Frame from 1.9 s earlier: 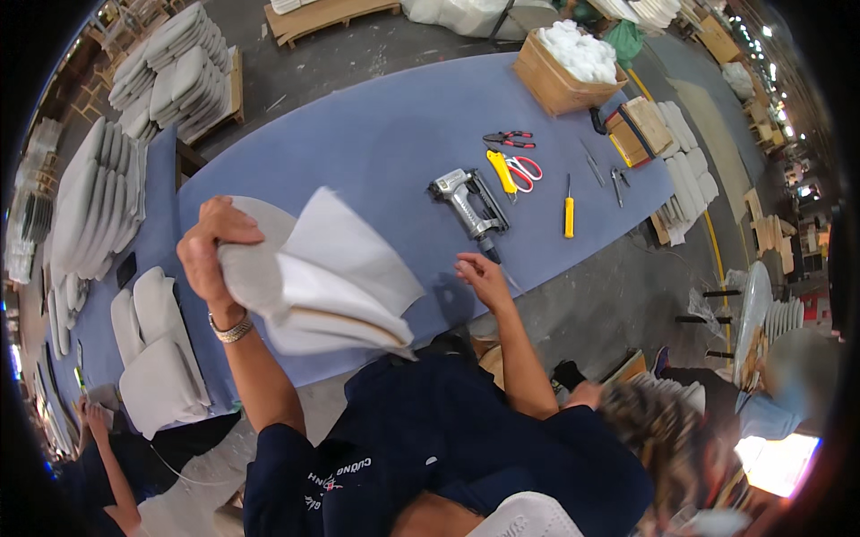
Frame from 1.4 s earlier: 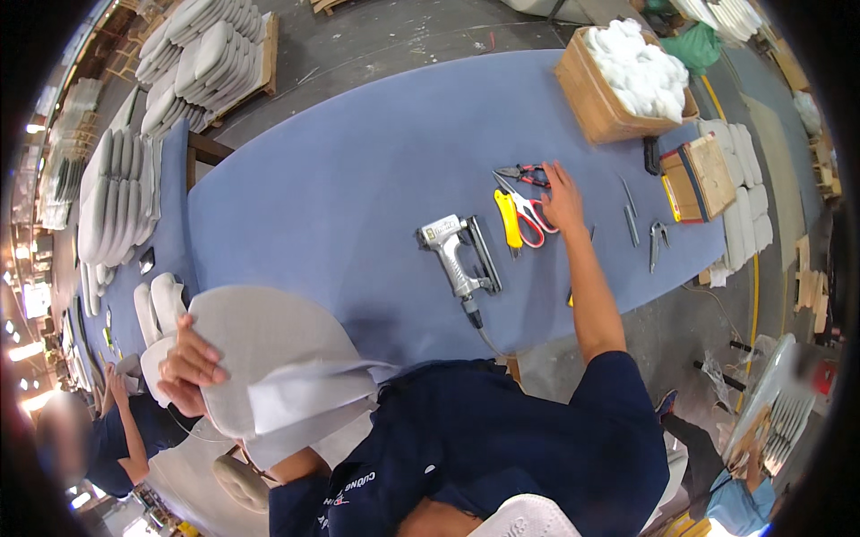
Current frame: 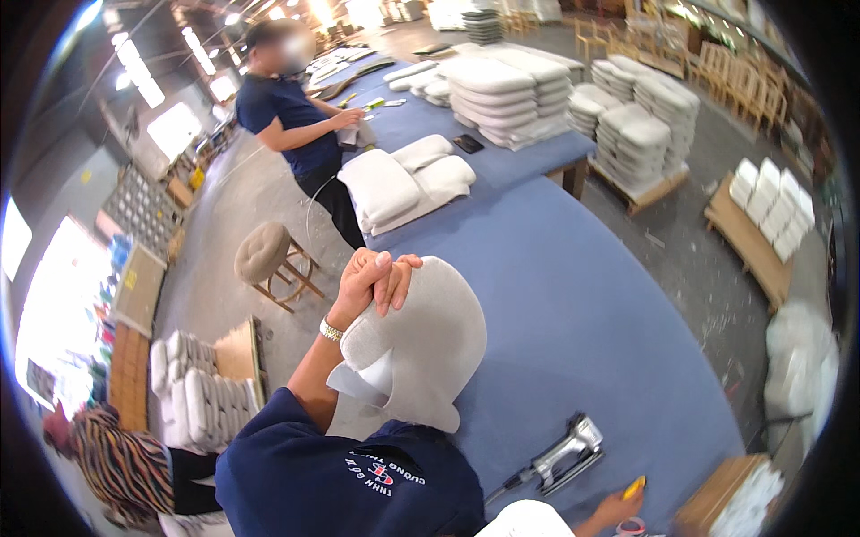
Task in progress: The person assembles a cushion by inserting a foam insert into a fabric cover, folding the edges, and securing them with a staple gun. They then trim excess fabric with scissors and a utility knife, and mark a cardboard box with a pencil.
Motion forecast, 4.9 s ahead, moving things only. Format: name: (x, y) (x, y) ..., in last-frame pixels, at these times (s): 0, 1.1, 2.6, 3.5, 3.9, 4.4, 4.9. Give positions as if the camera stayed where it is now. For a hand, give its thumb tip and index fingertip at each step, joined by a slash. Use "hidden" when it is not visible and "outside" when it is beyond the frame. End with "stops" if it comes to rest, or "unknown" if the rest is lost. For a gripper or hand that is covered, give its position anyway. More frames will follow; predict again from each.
grey fabric-covered cushion: (417, 342) (410, 358) (509, 387) (528, 405) (524, 405) (462, 345) (437, 362)
yellow utility knife: (633, 489) hidden (628, 506) stops
left hand: (381, 245)/(370, 302) (398, 274)/(384, 313) (502, 401)/(508, 376) (530, 398)/(525, 390) (508, 389)/(508, 396) (448, 341)/(463, 329) (452, 317)/(482, 314)
right hand: (621, 490)/(641, 486) (502, 322)/(491, 315) (520, 407)/(526, 396) (611, 418)/(618, 414) (623, 367)/(610, 372) (515, 333)/(494, 336) (478, 365)/(480, 370)

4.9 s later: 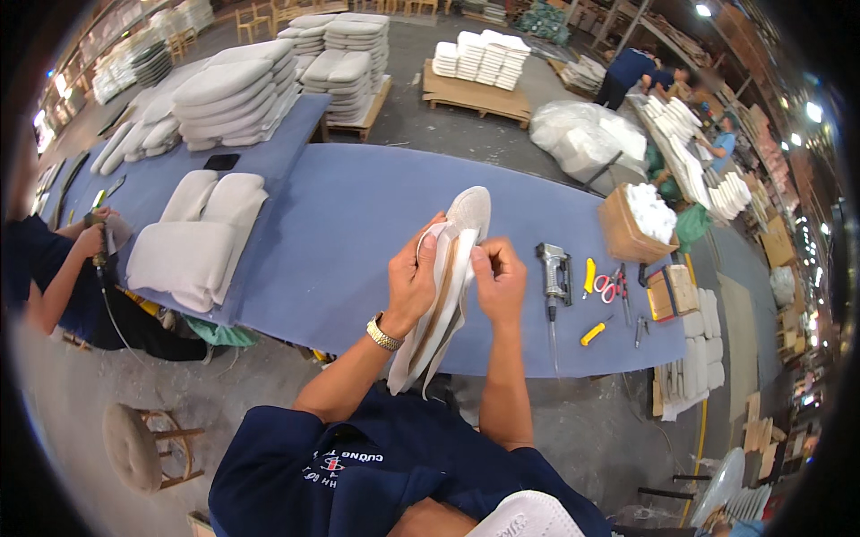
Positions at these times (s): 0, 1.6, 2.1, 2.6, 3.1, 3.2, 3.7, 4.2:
grey fabric-covered cushion: (443, 285) (428, 263) (430, 229) (431, 214) (435, 232) (437, 239) (441, 262) (460, 264)
left hand: (430, 235)/(441, 218) (415, 193)/(418, 198) (413, 180)/(419, 182) (419, 188)/(431, 191) (421, 167)/(433, 171) (428, 171)/(441, 176) (434, 175)/(441, 178) (461, 175)/(465, 197)
right hand: (477, 251)/(478, 256) (422, 190)/(416, 193) (430, 172)/(423, 181) (442, 177)/(434, 194) (445, 174)/(438, 190) (445, 176)/(438, 191) (450, 177)/(441, 182) (480, 176)/(470, 179)

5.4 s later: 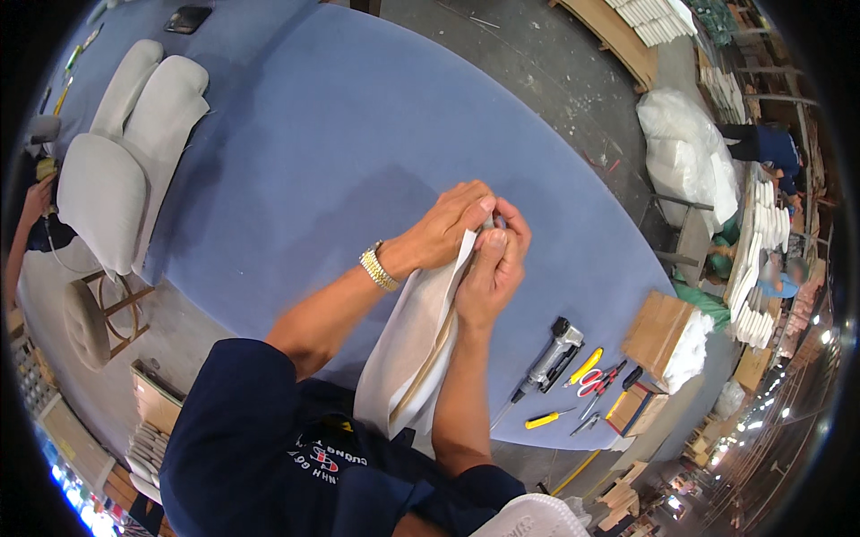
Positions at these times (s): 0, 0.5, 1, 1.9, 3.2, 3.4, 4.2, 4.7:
grey fabric-covered cushion: (419, 329) (434, 331) (468, 320) (472, 315) (467, 290) (462, 292) (458, 296) (451, 311)
silver pneumatic staple gun: (554, 356) (554, 356) (557, 347) (579, 326) (563, 301) (558, 299) (549, 291) (543, 285)
left hand: (485, 195)/(487, 215) (507, 231)/(514, 214) (516, 269)/(537, 230) (510, 280)/(539, 226) (517, 261)/(540, 233) (548, 224)/(526, 249) (542, 223)/(512, 248) (540, 209)/(514, 238)
right hand: (497, 229)/(472, 243) (507, 259)/(481, 264) (546, 344)/(567, 341) (561, 341)/(581, 285) (554, 328)/(552, 263) (549, 322)/(547, 261) (542, 303)/(542, 246) (533, 306)/(542, 235)

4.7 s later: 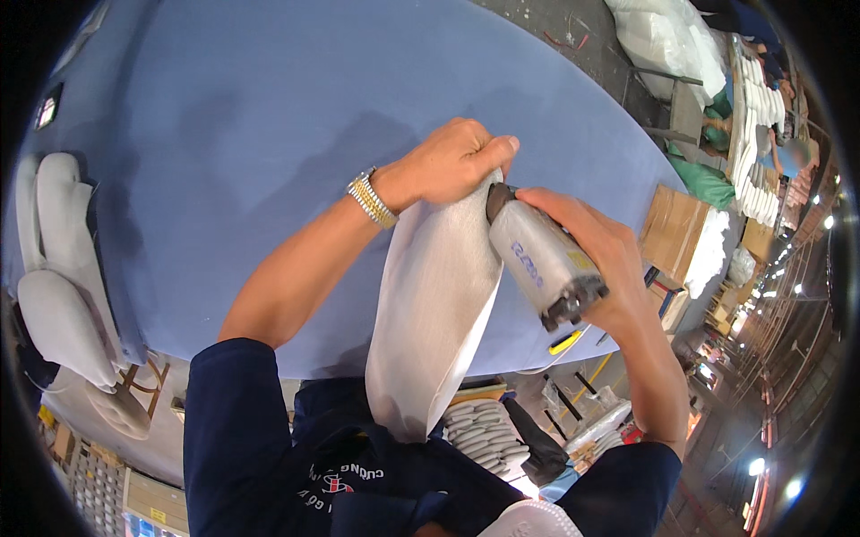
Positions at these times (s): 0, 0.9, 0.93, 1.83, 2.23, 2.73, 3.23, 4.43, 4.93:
grey fabric-covered cushion: (433, 302) (465, 403) (473, 458) (440, 503) (462, 528) (465, 527) (538, 485) (479, 519) (484, 498)
silver pneumatic staple gun: (542, 258) (543, 311) stops
left hand: (517, 145)/(490, 183) (648, 266)/(565, 298) (690, 418)/(589, 396) (458, 516)/(414, 517) outside/(436, 530) outside/(443, 533) (533, 503)/(546, 518) (484, 527)/(468, 528) outside
right hand: (532, 283)/(529, 193) (557, 328)/(561, 309) (583, 332)/(587, 311) (563, 515)/(505, 485) (496, 531)/(500, 512) (468, 521)/(478, 527) (646, 453)/(594, 425) (497, 502)/(478, 512) (553, 474)/(522, 464)

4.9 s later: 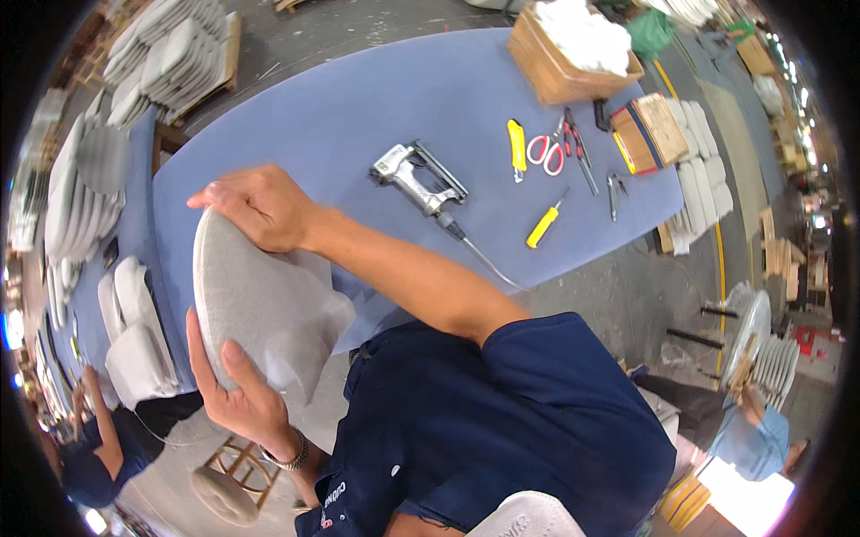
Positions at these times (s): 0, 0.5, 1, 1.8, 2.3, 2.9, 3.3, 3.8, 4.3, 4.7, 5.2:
grey fabric-covered cushion: (262, 302) (232, 266) (313, 238) (299, 249) (251, 267) (253, 250) (238, 293) (248, 306) (258, 248) (247, 267) (231, 286)
yellow-handled screwdriver: (544, 224) (549, 230) (484, 166) (251, 227) (323, 172) (139, 197) (212, 110) (429, 177) (494, 202) stops
left hand: (223, 337)/(194, 313) (218, 325)/(180, 287) (368, 237)/(295, 178) (340, 256)/(278, 198) (275, 292)/(217, 239) (256, 254)/(219, 235) (233, 319)/(201, 297) (178, 335)/(166, 315) (171, 210)/(162, 208) (161, 243)/(153, 231) (147, 279)/(141, 256)
right hand: (222, 201)/(209, 206) (540, 222)/(555, 223) (511, 153)/(506, 144) (399, 124)/(359, 100) (434, 128)/(393, 89) (203, 120)/(201, 119) (250, 43)/(239, 65) (422, 182)/(434, 184) (484, 209)/(498, 200) (538, 333)/(508, 287) outside

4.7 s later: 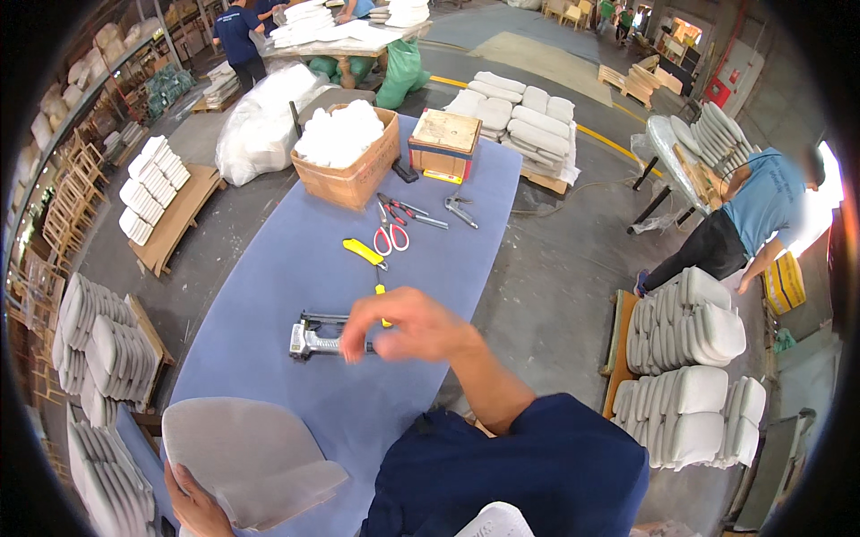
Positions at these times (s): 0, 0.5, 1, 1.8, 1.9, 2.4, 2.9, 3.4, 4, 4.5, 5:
grey fabric-covered cushion: (247, 460) (250, 482) (264, 530) (238, 479) (249, 480) (250, 519) (258, 497) (301, 476) (330, 459) (285, 488) (283, 525)
left hand: (181, 466)/(174, 467) (190, 502)/(179, 493) outside (313, 532)/(322, 509) (321, 511)/(333, 494) (255, 525)/(213, 500) (216, 515)/(194, 488) (239, 487)/(232, 458) (359, 494)/(321, 469) (298, 517)/(261, 479) outside/(251, 515)

